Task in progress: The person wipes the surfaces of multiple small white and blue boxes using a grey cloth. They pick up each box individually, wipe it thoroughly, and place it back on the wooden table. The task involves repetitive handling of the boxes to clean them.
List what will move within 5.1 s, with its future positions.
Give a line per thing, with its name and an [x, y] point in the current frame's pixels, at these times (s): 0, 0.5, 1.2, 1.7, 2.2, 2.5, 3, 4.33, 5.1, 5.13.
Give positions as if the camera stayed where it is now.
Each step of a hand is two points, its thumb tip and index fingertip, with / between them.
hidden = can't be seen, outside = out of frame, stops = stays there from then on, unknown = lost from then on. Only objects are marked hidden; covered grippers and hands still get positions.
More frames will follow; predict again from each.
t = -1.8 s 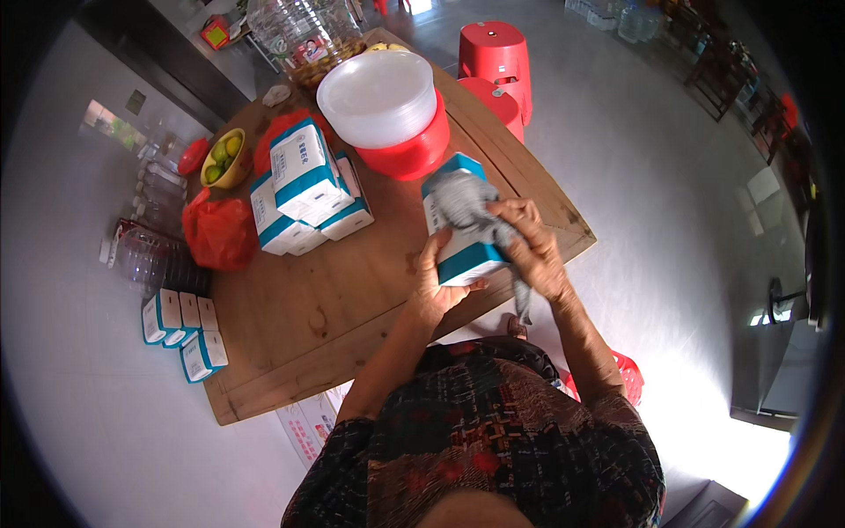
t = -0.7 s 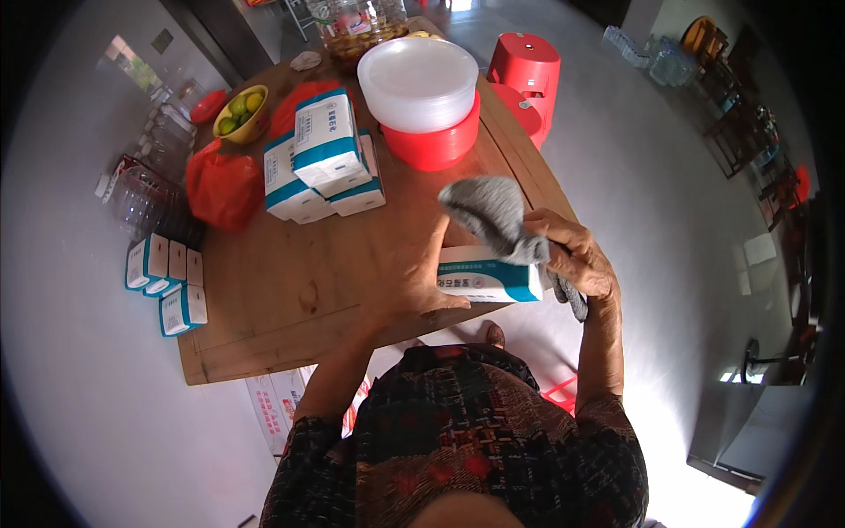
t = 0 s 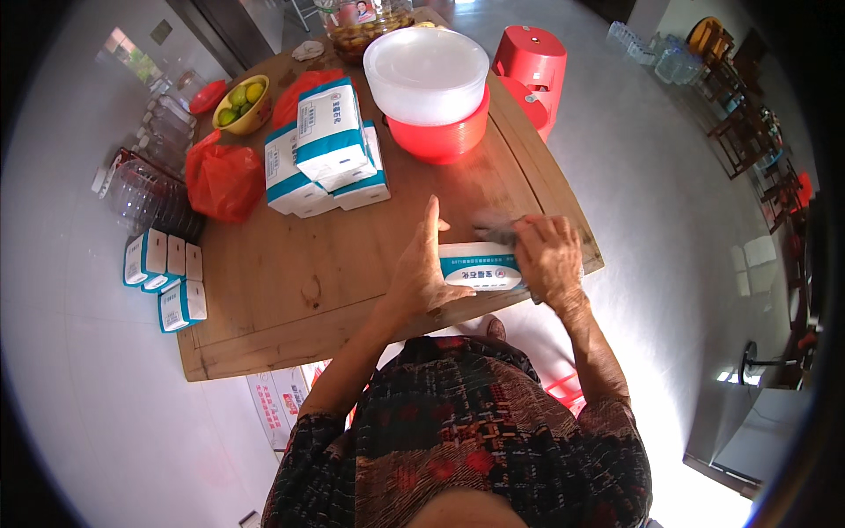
grey cloth: [499, 230] [492, 236] [487, 300] [467, 221] [391, 274] [390, 258] [397, 254] [455, 234] [445, 186] [449, 181]
white and blue tissue box: [481, 267] [482, 267] [447, 228] [390, 245] [276, 303] [195, 324] [169, 300] stops
white and blue tissue box: [331, 132] [331, 132] [331, 132] [331, 132] [331, 132] [331, 132] [331, 132] [367, 174] [449, 247] [451, 244]
left hand: [477, 294]/[426, 200] [474, 293]/[449, 219] [420, 245]/[437, 233] [389, 266]/[393, 262] [281, 321]/[294, 318] [197, 337]/[214, 329] [168, 307]/[185, 321] [387, 222]/[331, 183] [466, 287]/[414, 243] [466, 288]/[414, 244]
right hand: [517, 244]/[513, 231] [517, 248]/[517, 239] [495, 228]/[466, 218] [466, 258]/[466, 238] [429, 280]/[405, 269] [423, 271]/[403, 260] [436, 273]/[412, 260] [463, 249]/[461, 233] [460, 213]/[462, 197] [467, 205]/[470, 191]

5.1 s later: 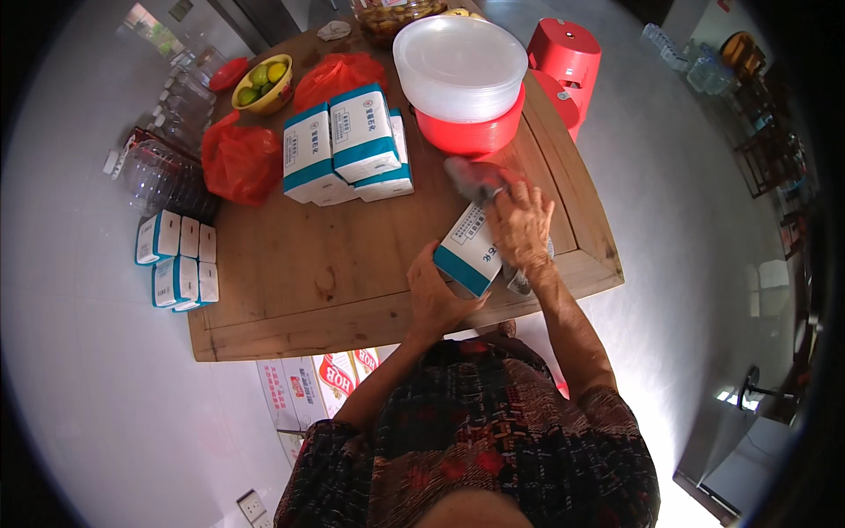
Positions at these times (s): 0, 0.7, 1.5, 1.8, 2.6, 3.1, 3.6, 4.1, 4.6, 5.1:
grey cloth: [475, 181] [479, 184] [522, 202] [521, 203] [460, 228] [425, 244] [499, 199] [468, 264] [480, 194] [476, 207]
white and blue tissue box: [473, 246] [469, 246] [478, 228] [480, 235] [475, 298] [425, 192] [451, 228] [451, 180] [464, 251] [478, 253]
left hand: [483, 292]/[435, 242] [481, 289]/[439, 245] [461, 228]/[456, 222] [483, 216]/[482, 214] [440, 257]/[471, 246] [406, 227]/[435, 200] [406, 202]/[456, 192] [391, 179]/[455, 177] [471, 223]/[449, 197] [492, 267]/[471, 223]
right hand: [492, 207]/[497, 193] [487, 216]/[495, 194] [510, 223]/[521, 205] [510, 240]/[518, 210] [518, 211]/[485, 215] [451, 318]/[454, 258] [527, 216]/[486, 201] [467, 301]/[463, 298] [520, 256]/[513, 216] [501, 243]/[495, 206]

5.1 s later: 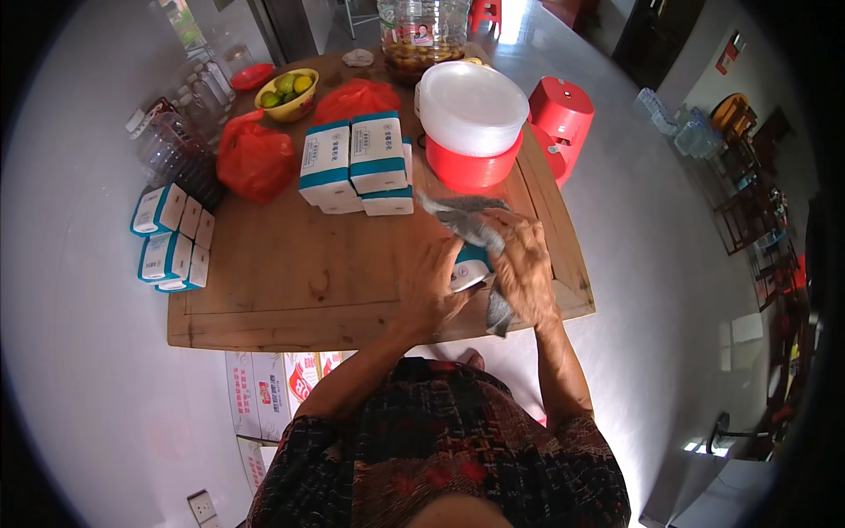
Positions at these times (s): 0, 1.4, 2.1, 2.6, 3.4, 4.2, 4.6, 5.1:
grey cloth: [473, 222] [469, 251] [484, 246] [433, 227] [429, 243] stops
white and blue tissue box: [469, 265] [461, 296] [459, 287] [420, 278] [192, 267] [155, 256] [153, 252] [149, 248]
left hand: [478, 280]/[466, 237] [442, 310]/[441, 283] [448, 303]/[439, 272] [432, 289]/[411, 278] [216, 292]/[215, 283] [171, 242]/[175, 269] [175, 256]/[150, 276] [315, 178]/[283, 175]
right hand: [491, 255]/[489, 223] [482, 257]/[488, 259] [491, 252]/[494, 243] [444, 250]/[440, 230] [443, 270]/[433, 256] stops

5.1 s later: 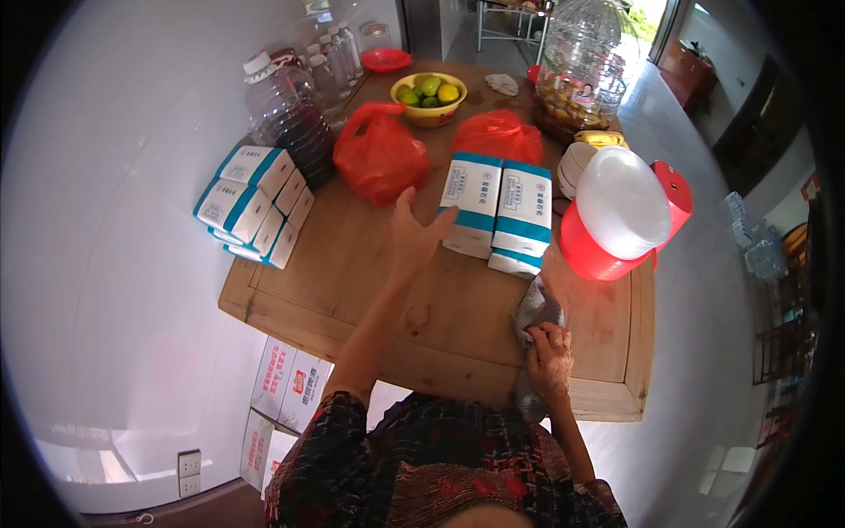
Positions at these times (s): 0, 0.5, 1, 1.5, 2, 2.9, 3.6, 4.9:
grey cloth: [537, 314] [536, 311] [587, 319] [522, 306] [544, 284] [564, 316] [546, 353] [580, 382]
white and blue tissue box: [470, 198] [439, 209] [521, 341] [557, 317] [530, 338] [535, 322] [532, 346] [549, 367]
left hand: [450, 211]/[411, 189] [415, 219]/[419, 222] [490, 341]/[492, 324] [513, 375]/[501, 325] [519, 372]/[505, 322] [520, 362]/[504, 321] [514, 373]/[510, 315] [532, 390]/[538, 349]
right hand: [537, 347]/[533, 331] [530, 346]/[530, 329] [606, 323]/[606, 317] [517, 345]/[519, 324] [534, 321]/[536, 299] [537, 347]/[562, 334] [533, 308]/[536, 301] [596, 348]/[597, 348]

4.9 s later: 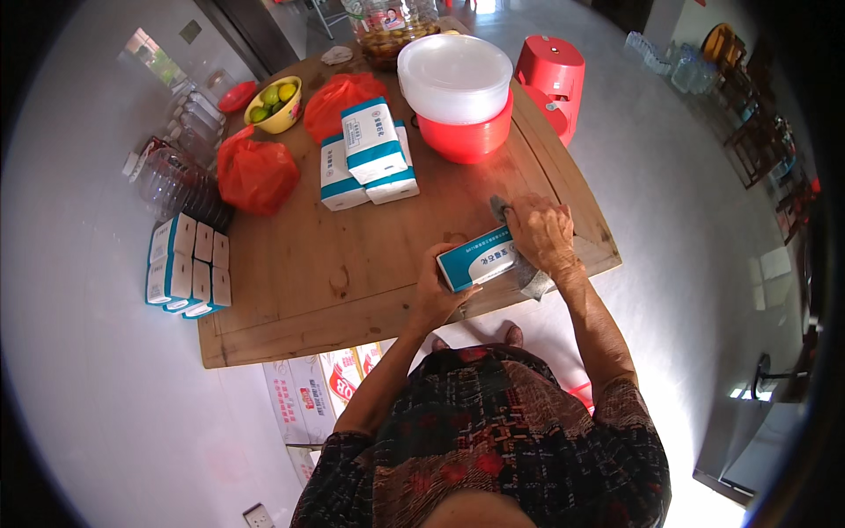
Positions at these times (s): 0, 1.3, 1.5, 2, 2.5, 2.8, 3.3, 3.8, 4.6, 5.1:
grey cloth: [520, 257] [450, 244] [433, 223] [497, 236] [473, 253] [421, 254] [408, 194] [407, 244] [362, 236] [442, 267]
white and blue tissue box: [478, 259] [450, 292] [446, 284] [465, 271] [444, 266] [394, 234] [413, 263] [339, 224] [340, 244] [398, 252]
left hand: [479, 290]/[458, 249] [438, 255]/[443, 244] [444, 257]/[444, 246] [462, 275]/[458, 249] [442, 272]/[440, 244] [408, 255]/[396, 239] [412, 263]/[397, 244] [334, 237]/[325, 227] [362, 267]/[336, 240] [401, 257]/[384, 232]
right hand: [514, 217]/[517, 216] [462, 266]/[455, 245] [443, 241]/[442, 223] [438, 217]/[437, 217] [465, 213]/[462, 215] [433, 299]/[417, 282] [412, 193]/[405, 191] [413, 218]/[417, 204] [370, 256]/[361, 222] [433, 236]/[435, 206]

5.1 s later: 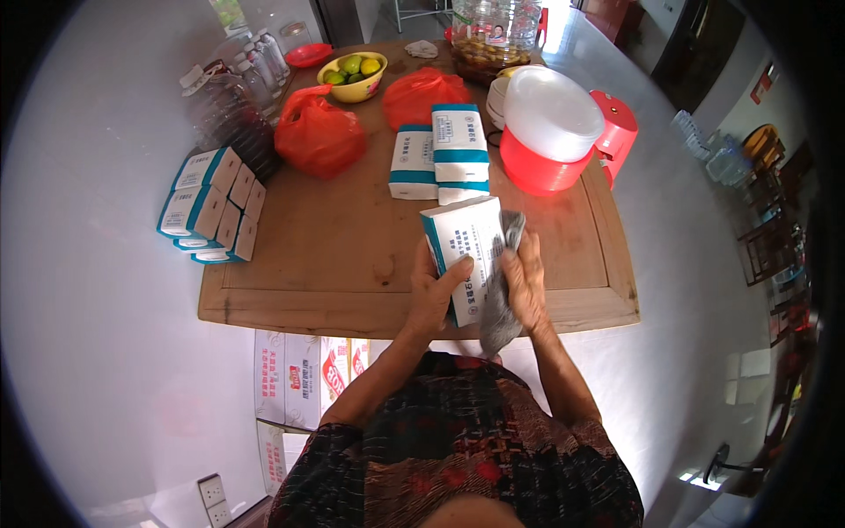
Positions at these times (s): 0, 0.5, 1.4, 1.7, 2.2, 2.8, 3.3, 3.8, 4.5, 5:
grey cloth: [502, 284] [535, 236] [530, 218] [539, 221] [537, 240] [522, 245] [477, 271] [501, 300] [491, 230] [447, 288]
white and blue tissue box: [465, 257] [514, 279] [498, 275] [506, 271] [509, 275] [504, 300] [463, 244] [464, 253] [448, 240] [404, 250]
left hand: [469, 263]/[453, 234] [519, 263]/[516, 254] [491, 260]/[498, 253] [487, 254]/[505, 250] [525, 298]/[511, 232] [512, 322]/[507, 252] [456, 257]/[463, 243] [463, 252]/[461, 236] [440, 240]/[456, 225] [390, 258]/[408, 244]
right hand: [505, 252]/[508, 225] [539, 258]/[536, 228] [525, 229]/[527, 207] [547, 219]/[543, 203] [537, 241]/[538, 216] [538, 256]/[530, 239] [485, 299]/[488, 267] [492, 241]/[494, 219] [494, 262]/[493, 238] [460, 247]/[467, 225]

